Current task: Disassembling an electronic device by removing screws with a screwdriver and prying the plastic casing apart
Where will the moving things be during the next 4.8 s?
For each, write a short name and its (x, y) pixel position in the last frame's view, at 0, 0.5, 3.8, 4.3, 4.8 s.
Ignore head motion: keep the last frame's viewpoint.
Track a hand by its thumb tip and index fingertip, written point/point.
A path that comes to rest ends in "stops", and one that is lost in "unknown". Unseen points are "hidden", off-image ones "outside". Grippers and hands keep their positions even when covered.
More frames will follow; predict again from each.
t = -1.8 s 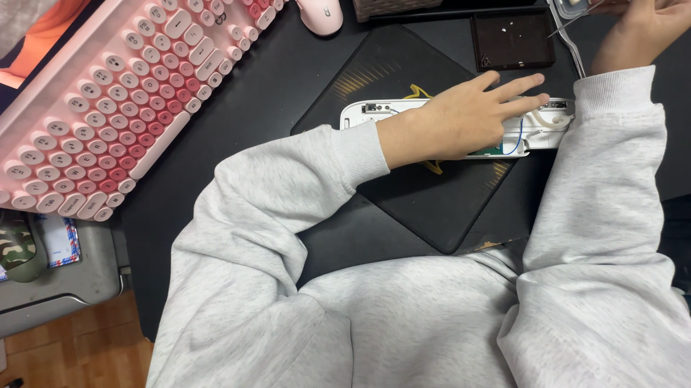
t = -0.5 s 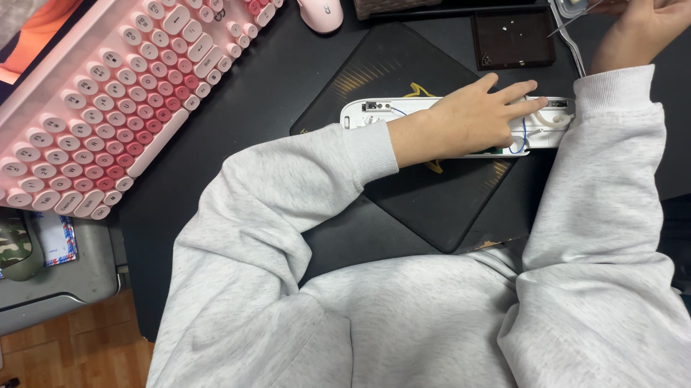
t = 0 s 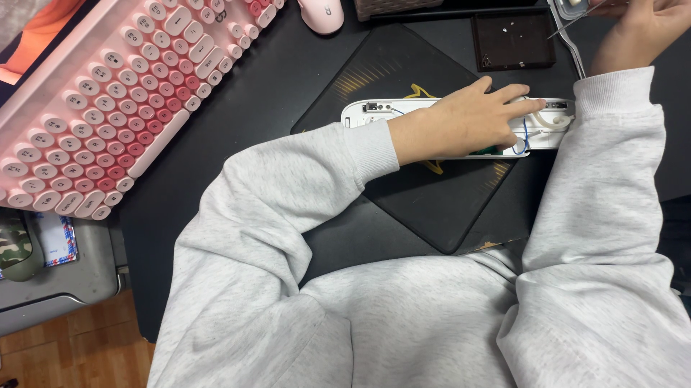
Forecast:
left hand: (483, 135)/(501, 147) (474, 136)/(491, 150) (444, 63)/(460, 59) (471, 48)/(484, 23) (436, 172)/(477, 97)

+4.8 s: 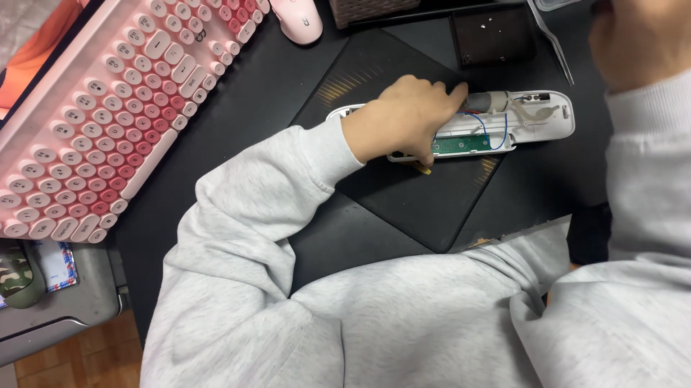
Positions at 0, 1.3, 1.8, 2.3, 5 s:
white casing half with circuit board and wires: (451, 126) (427, 32) (442, 49) (458, 43) hidden
red-handled screwdriver: hidden (481, 128) (471, 89) hidden hidden
left hand: (424, 170)/(458, 94) (395, 80)/(395, 18) (421, 90)/(421, 21) (442, 89)/(447, 6) (451, 40)/outside
right hand: (614, 20)/(592, 4) (388, 162)/(372, 147) (462, 62)/(441, 72) (480, 54)/(462, 60) (545, 24)/(553, 52)

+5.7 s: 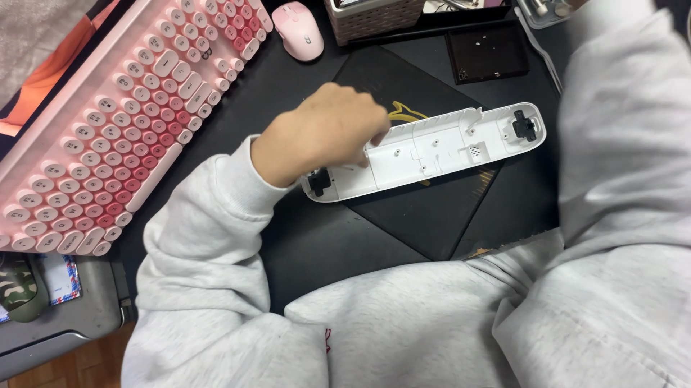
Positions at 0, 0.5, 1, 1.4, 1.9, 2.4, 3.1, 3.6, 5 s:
white casing half with black end clips: (424, 153) (428, 152) (426, 148) (425, 148) (424, 148) (426, 147) (386, 147) (332, 154) (309, 168)
red-handled screwdriver: hidden (480, 71) (383, 117) (375, 134) (377, 133) (402, 130) (506, 47) (493, 54) (455, 98)
left hand: (362, 159)/(371, 142) (348, 154)/(346, 128) (355, 129)/(346, 134) (319, 157)/(326, 145) (318, 160)/(324, 147) (362, 189)/(358, 132) (393, 192)/(421, 110) (383, 199)/(389, 110) (424, 145)/(420, 129)

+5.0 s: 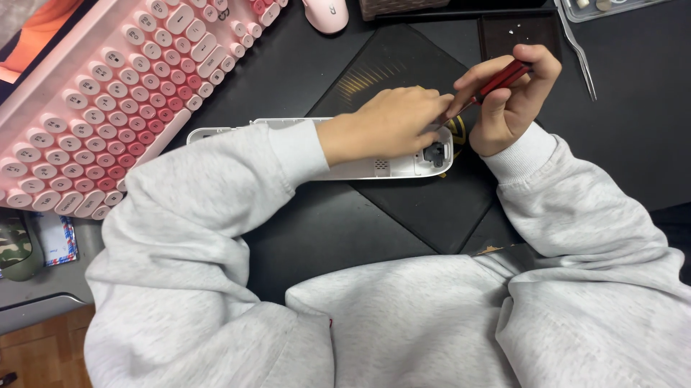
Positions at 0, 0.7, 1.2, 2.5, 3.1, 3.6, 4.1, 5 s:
red-handled screwdriver: (490, 88) (490, 97) (496, 91) (483, 110) (483, 108) (484, 104) (484, 109) (463, 105)
left hand: (444, 137)/(441, 120) (438, 135)/(432, 132) (428, 140)/(435, 130) (432, 138)/(428, 134) stops
right hand: (498, 93)/(513, 54) (484, 108)/(515, 60) (496, 97)/(530, 49) (495, 105)/(510, 83) (478, 108)/(490, 82) (496, 113)/(513, 52) (481, 130)/(507, 85) (469, 112)/(469, 87)

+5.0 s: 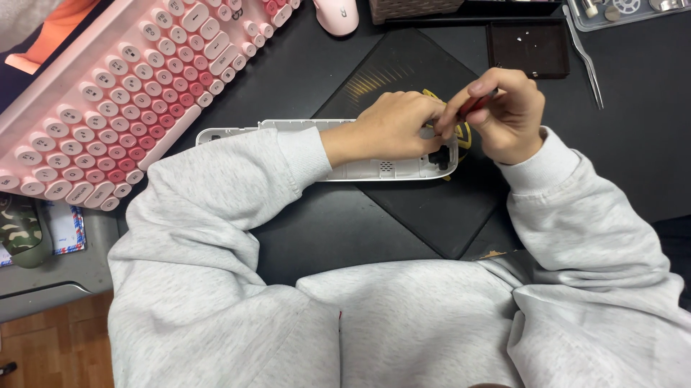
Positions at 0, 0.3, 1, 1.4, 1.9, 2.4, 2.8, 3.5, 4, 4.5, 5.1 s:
red-handled screwdriver: (470, 108) (479, 110) (493, 103) (486, 101) (490, 104) (497, 100) (495, 93) (497, 101) stops
right hand: (475, 115)/(476, 90) (497, 114)/(494, 86) (472, 105)/(520, 73) (484, 109)/(542, 60) (499, 109)/(525, 73) (491, 120)/(526, 69) (503, 97)/(529, 44) (514, 102)/(527, 68) (477, 109)/(531, 71) (490, 104)/(529, 71) (498, 107)/(522, 73)

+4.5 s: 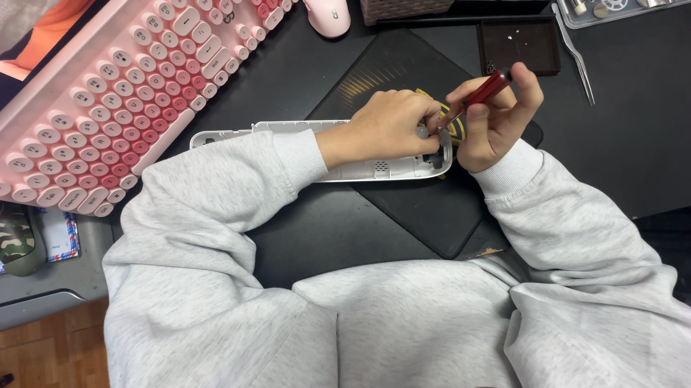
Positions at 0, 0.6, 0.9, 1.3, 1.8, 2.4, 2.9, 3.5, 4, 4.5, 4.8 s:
red-handled screwdriver: (478, 97) (481, 100) (483, 98) (484, 98) (483, 94) (479, 96) (484, 93) (490, 97) (496, 104) (493, 105) (486, 98)
left hand: (429, 140)/(424, 138) (431, 141)/(424, 137) (432, 140)/(424, 138) (434, 141)/(425, 138) (438, 142)/(429, 137) (435, 133)/(426, 134) (440, 135)/(435, 126) (439, 137)/(434, 133) (434, 138)/(434, 135) (436, 134)/(429, 137) (437, 135)/(429, 134)
right hand: (480, 103)/(516, 69) (488, 105)/(509, 71) (488, 108)/(512, 71) (465, 104)/(512, 73) (467, 101)/(510, 66) (468, 99)/(509, 64) (476, 100)/(515, 61) (490, 101)/(520, 64) (503, 112)/(528, 73) (478, 104)/(520, 76) (474, 106)/(533, 66)

